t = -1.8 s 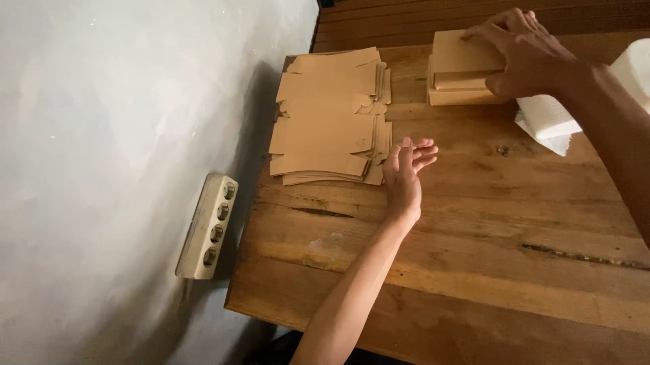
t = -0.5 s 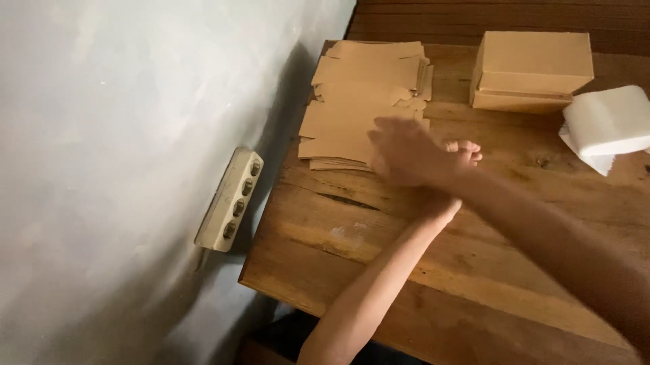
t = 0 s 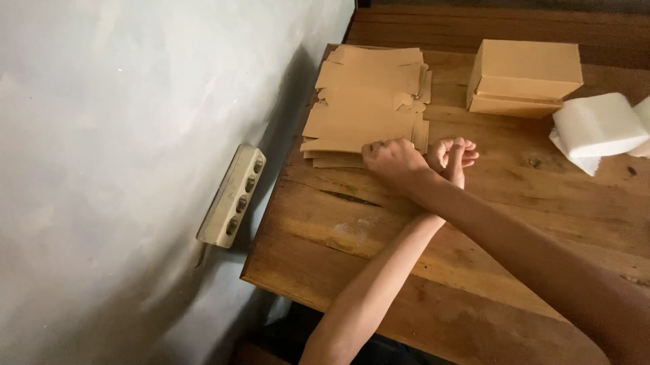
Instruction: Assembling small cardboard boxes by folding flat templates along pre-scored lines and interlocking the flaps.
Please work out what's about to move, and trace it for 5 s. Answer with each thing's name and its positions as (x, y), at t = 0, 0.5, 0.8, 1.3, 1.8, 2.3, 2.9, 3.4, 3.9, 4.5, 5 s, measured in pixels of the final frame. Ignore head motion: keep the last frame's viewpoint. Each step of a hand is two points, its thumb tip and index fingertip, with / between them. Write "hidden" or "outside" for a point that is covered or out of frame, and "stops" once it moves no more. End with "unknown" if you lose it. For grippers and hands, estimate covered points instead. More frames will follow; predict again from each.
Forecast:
flat cardboard box template: (366, 101) (365, 104) (357, 111) (481, 148) (505, 231) (509, 228) (497, 224) (495, 221) (497, 224) (493, 225) (492, 225)
left hand: (464, 137)/(467, 142) (464, 137)/(465, 139) (458, 136)/(463, 143) (436, 161)/(420, 139) (528, 207)/(526, 176) (566, 278)/(563, 208) (558, 269)/(570, 205) (556, 269)/(573, 207) (553, 276)/(567, 209) (545, 277)/(559, 206) (545, 277)/(555, 207)
right hand: (382, 163)/(378, 157) (377, 164)/(384, 165) (371, 158)/(377, 160) (594, 179)/(589, 191) (627, 246)/(594, 261) (598, 216)/(585, 211) (578, 212)/(580, 182) (580, 207)/(578, 184) (568, 237)/(571, 181) (552, 275)/(572, 181) (551, 270)/(572, 178)

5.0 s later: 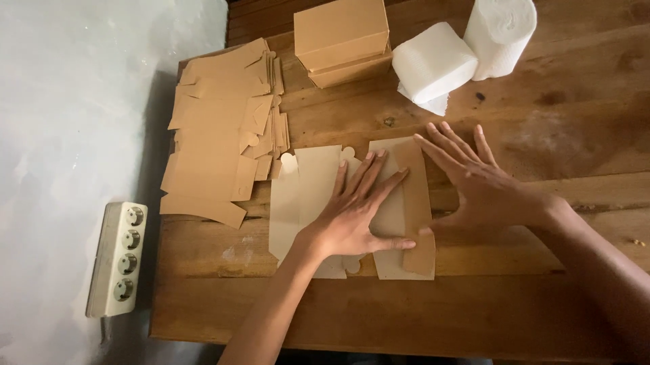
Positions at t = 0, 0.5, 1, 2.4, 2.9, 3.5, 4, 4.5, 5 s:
right hand: (421, 236)/(414, 134) (416, 196)/(416, 131) (421, 167)/(422, 126) (426, 251)/(412, 139) (417, 214)/(414, 135) (413, 176)/(418, 132) (414, 181)/(418, 131) (418, 221)/(413, 135) (423, 255)/(407, 141)

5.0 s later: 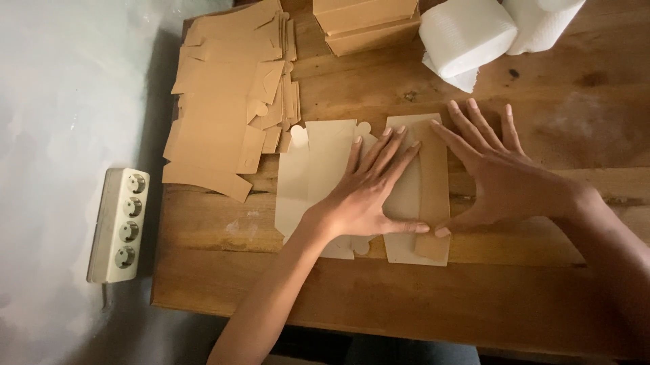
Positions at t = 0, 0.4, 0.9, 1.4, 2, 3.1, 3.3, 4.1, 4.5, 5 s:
flat cardboard box template: (366, 189) (366, 188) (366, 188) (366, 189) (365, 187) (366, 188) (367, 188) (407, 168) (383, 143) (384, 178)
left hand: (425, 232)/(419, 143) (426, 233)/(420, 143) (427, 232)/(419, 142) (426, 233)/(419, 143) (425, 233)/(418, 143) (427, 232)/(412, 136) (425, 226)/(409, 127) (298, 132)/(366, 123) (212, 98)/(279, 84) (426, 209)/(423, 136)
right hand: (436, 239)/(430, 117) (436, 191)/(436, 114) (438, 159)/(442, 112) (437, 163)/(442, 114) (436, 206)/(432, 116) (445, 160)/(433, 123) (454, 181)/(427, 160) (491, 138)/(488, 107) (474, 153)/(476, 149) (466, 176)/(486, 194)

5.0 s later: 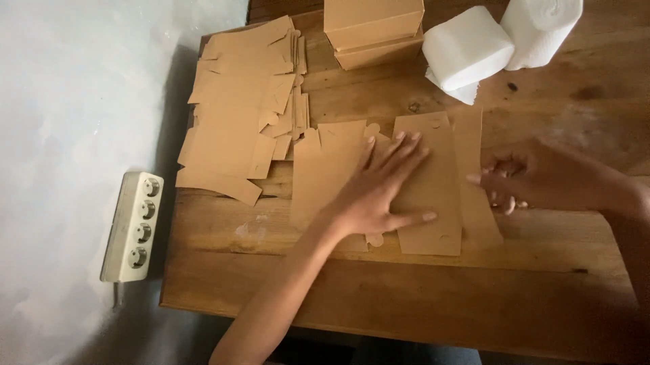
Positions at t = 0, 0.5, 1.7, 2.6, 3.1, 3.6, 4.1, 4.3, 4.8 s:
flat cardboard box template: (390, 185) (379, 185) (369, 195) stops
left hand: (430, 214)/(428, 145) (433, 218)/(433, 149) (428, 244)/(431, 151) stops
right hand: (469, 183)/(489, 201) (454, 198)/(443, 183) (437, 211)/(435, 129) (440, 160)/(447, 123) (438, 210)/(441, 124) (438, 235)/(443, 122) (436, 192)/(443, 124) (437, 182)/(444, 124) (440, 159)/(448, 121)

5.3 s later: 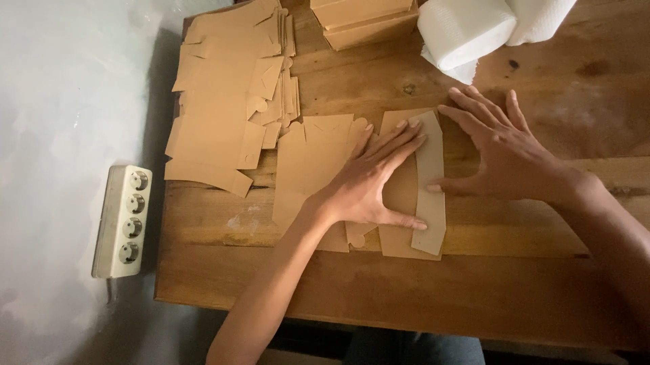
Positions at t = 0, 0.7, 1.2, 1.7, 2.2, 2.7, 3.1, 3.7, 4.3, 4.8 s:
right hand: (433, 190)/(439, 105) (435, 219)/(437, 105) (436, 167)/(438, 110) (439, 149)/(441, 110) (437, 209)/(437, 109) (433, 215)/(438, 112) (435, 178)/(440, 112) (436, 137)/(445, 111) (436, 193)/(436, 110) (435, 221)/(437, 109)

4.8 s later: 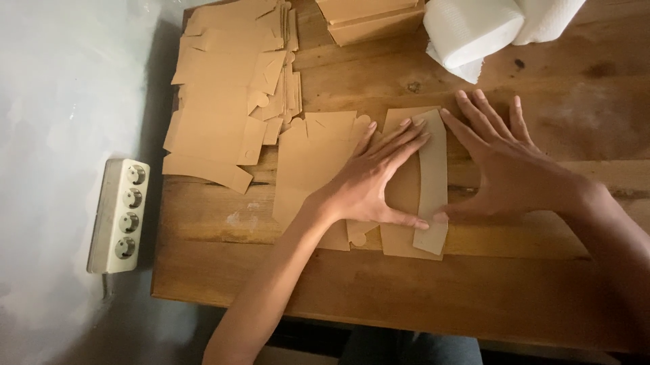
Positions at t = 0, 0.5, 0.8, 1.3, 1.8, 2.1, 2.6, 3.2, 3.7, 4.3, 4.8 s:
flat cardboard box template: (365, 180) (365, 181) (366, 180) (366, 180) (366, 181) (366, 182) (384, 183) (498, 143) (416, 133) (389, 131) (381, 154)
left hand: (426, 231)/(429, 133) (427, 233)/(427, 129) (428, 233)/(426, 127) (427, 233)/(425, 124) (427, 233)/(420, 119) (424, 228)/(407, 107) (411, 198)/(399, 96) (222, 136)/(358, 90) (364, 172)/(348, 68) (318, 142)/(328, 107) (408, 161)/(405, 113)
right hand: (437, 220)/(442, 107) (439, 166)/(446, 110) (442, 147)/(455, 97) (443, 159)/(449, 100) (440, 215)/(432, 110) (443, 213)/(436, 175) (488, 158)/(481, 157) (544, 138)/(552, 123) (458, 156)/(454, 122) (473, 131)/(475, 125) (443, 217)/(481, 219)

